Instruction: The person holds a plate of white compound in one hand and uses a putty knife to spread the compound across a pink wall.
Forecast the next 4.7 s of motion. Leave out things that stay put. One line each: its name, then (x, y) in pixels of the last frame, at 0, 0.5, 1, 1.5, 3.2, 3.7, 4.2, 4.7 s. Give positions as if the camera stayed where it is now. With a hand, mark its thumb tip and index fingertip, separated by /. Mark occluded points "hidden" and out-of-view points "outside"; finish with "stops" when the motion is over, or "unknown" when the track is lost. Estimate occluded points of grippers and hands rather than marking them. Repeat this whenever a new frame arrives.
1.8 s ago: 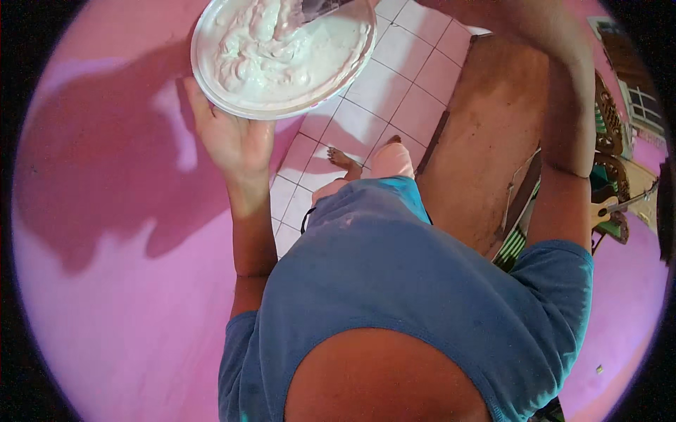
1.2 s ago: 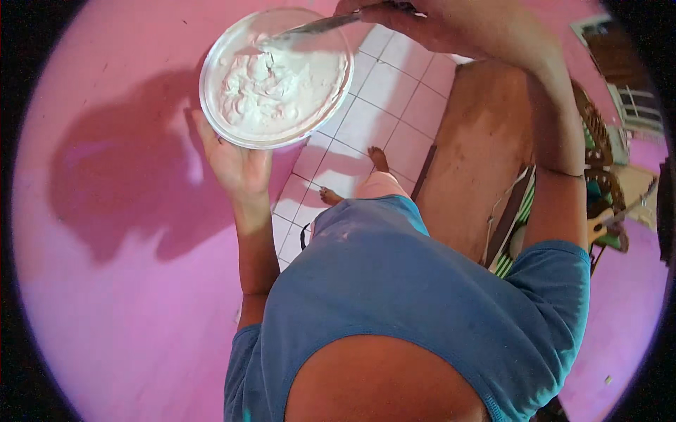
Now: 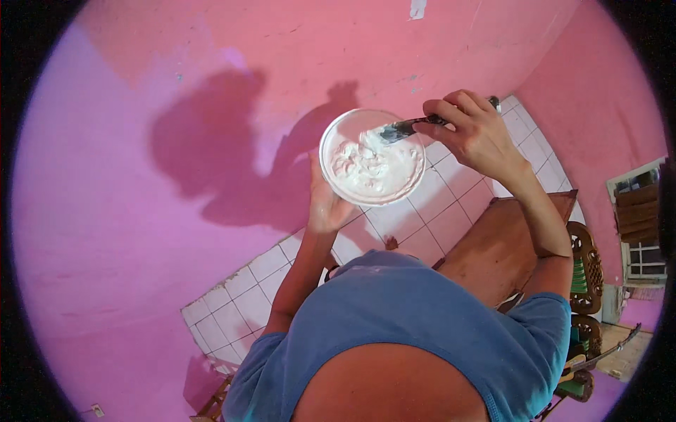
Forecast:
round white plate of compound: (372, 157) (370, 155) (369, 156) (368, 161) (368, 177) (365, 175) (364, 177) (371, 181)
putty knife with black handle: (425, 122) (445, 157) (410, 150) (409, 146) (438, 165) (440, 185) (397, 192) (412, 171)
left hand: (312, 153)/(352, 139) (306, 155)/(346, 135) (308, 158)/(346, 137) (308, 167)/(347, 145) (312, 165)/(349, 154) (307, 178)/(339, 157) (308, 185)/(340, 161) (310, 186)/(343, 164)
right hand: (442, 136)/(425, 126) (476, 167)/(455, 156) (437, 165)/(422, 151) (437, 166)/(419, 153) (471, 162)/(442, 158) (471, 192)/(447, 182) (416, 207)/(401, 190) (431, 172)/(421, 162)

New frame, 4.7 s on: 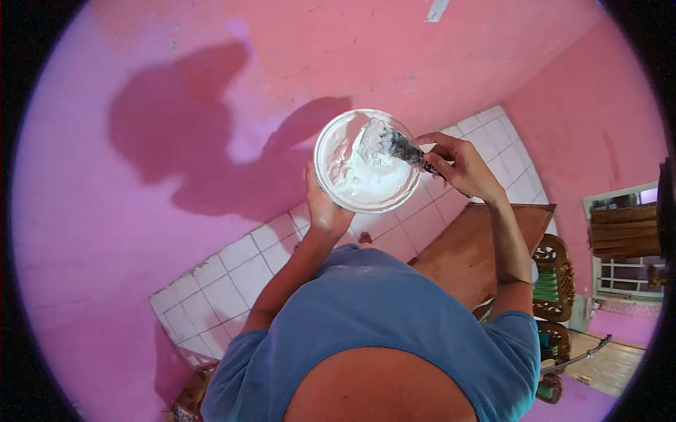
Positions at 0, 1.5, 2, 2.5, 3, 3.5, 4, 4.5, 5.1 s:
round white plate of compound: (369, 160) (357, 147) (361, 147) (364, 153) (366, 153) (352, 157) stops
putty knife with black handle: (410, 153) (373, 148) (386, 149) (348, 119) (348, 125) (364, 132) (362, 153) (396, 162) (398, 161)
left hand: (309, 160)/(343, 142) (305, 151)/(340, 129) (311, 152)/(332, 135) (314, 150)/(347, 136) (313, 148)/(350, 134) (299, 155)/(331, 140) stops
right hand: (428, 155)/(418, 146) (405, 162)/(383, 144) (415, 168)/(402, 152) (370, 117)/(369, 117) (367, 119)/(369, 116) (392, 139)/(376, 131) (390, 165)/(376, 150) (420, 177)/(409, 167) (421, 178)/(406, 166)

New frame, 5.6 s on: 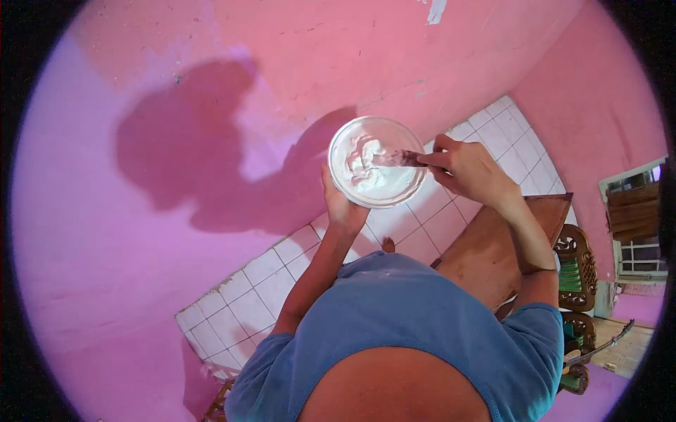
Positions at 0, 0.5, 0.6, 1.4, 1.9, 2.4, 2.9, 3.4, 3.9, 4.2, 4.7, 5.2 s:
putty knife with black handle: (410, 158) (410, 156) (409, 154) (444, 183) (440, 177) (454, 196) (440, 198) (436, 202) (479, 169) (457, 162) (471, 151) (450, 149)
right hand: (436, 169)/(422, 157) (436, 167)/(423, 156) (435, 166)/(420, 157) (464, 205)/(452, 187) (469, 195)/(458, 184) (464, 195)/(465, 204) (446, 195)/(447, 207) (448, 200)/(446, 210) (494, 177)/(489, 172) (471, 173)/(465, 160) (490, 151)/(482, 146) (464, 141)/(452, 139)

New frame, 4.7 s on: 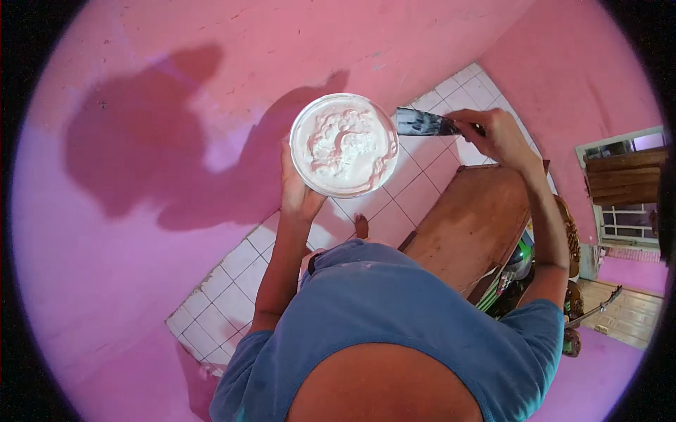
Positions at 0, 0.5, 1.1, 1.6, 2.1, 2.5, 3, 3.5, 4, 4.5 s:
round white plate of compound: (344, 145) (346, 146) (348, 147) (350, 152) (345, 142) (335, 139) (330, 141) (327, 139) (316, 128) (286, 98)
putty knife with black handle: (441, 126) (417, 125) (395, 164) (418, 140) (387, 164) (384, 128) (382, 140) (367, 142) (389, 128) (387, 53)
left hand: (283, 143)/(320, 127) (292, 134)/(324, 125) (300, 127)/(331, 122) (297, 126)/(328, 124) (297, 133)/(327, 121) (284, 139)/(309, 121) (280, 140)/(312, 119) (272, 143)/(309, 121) (245, 143)/(289, 104) (178, 118)/(227, 66)
right hand: (462, 126)/(453, 120) (432, 116)/(419, 113) (411, 164)/(397, 157) (436, 139)/(423, 129) (402, 164)/(394, 156) (407, 138)/(399, 121) (398, 147)/(387, 133) (384, 160)/(365, 132) (410, 150)/(382, 118) (453, 99)/(378, 37)

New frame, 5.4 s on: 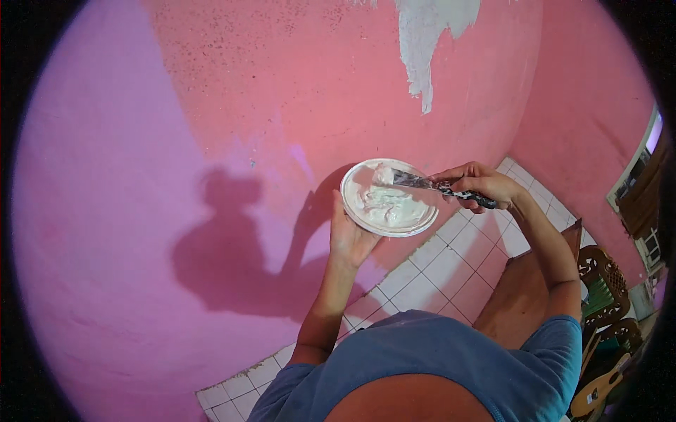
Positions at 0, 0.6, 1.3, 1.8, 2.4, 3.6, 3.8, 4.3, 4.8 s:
round white plate of compound: (389, 198) (384, 190) (388, 193) (390, 200) (408, 158) (385, 198) (384, 206) (379, 197) (371, 208)
putty knife with black handle: (437, 186) (431, 107) hidden hidden hidden outside hidden hidden hidden
left hand: (337, 189)/(374, 174) (321, 192)/(357, 169) (330, 189)/(367, 170) (334, 190)/(372, 176) (344, 151)/(381, 136) (329, 185)/(370, 171) (342, 198)/(373, 180) (334, 192)/(362, 170) (328, 206)/(349, 171)
right hand: (455, 191)/(432, 182) (464, 118)/(424, 100) unknown

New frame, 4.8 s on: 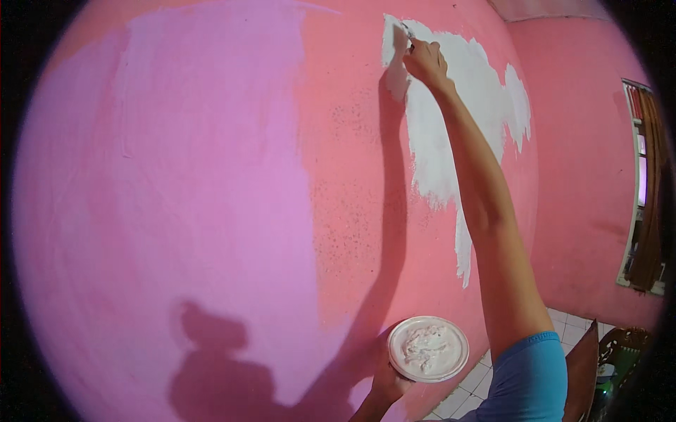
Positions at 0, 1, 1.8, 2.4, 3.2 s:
round white plate of compound: (428, 349) (426, 361) (404, 372) (400, 383) hidden
putty knife with black handle: (409, 36) (402, 162) (402, 172) (410, 174) (404, 24)
left hand: (401, 348)/(411, 327) (384, 352)/(414, 345) (363, 365)/(392, 357) (357, 376)/(388, 365) unknown
right hand: (409, 52)/(407, 45) (411, 198)/(407, 169) (411, 203)/(407, 175) (414, 213)/(414, 180) (399, 35)/(402, 26)

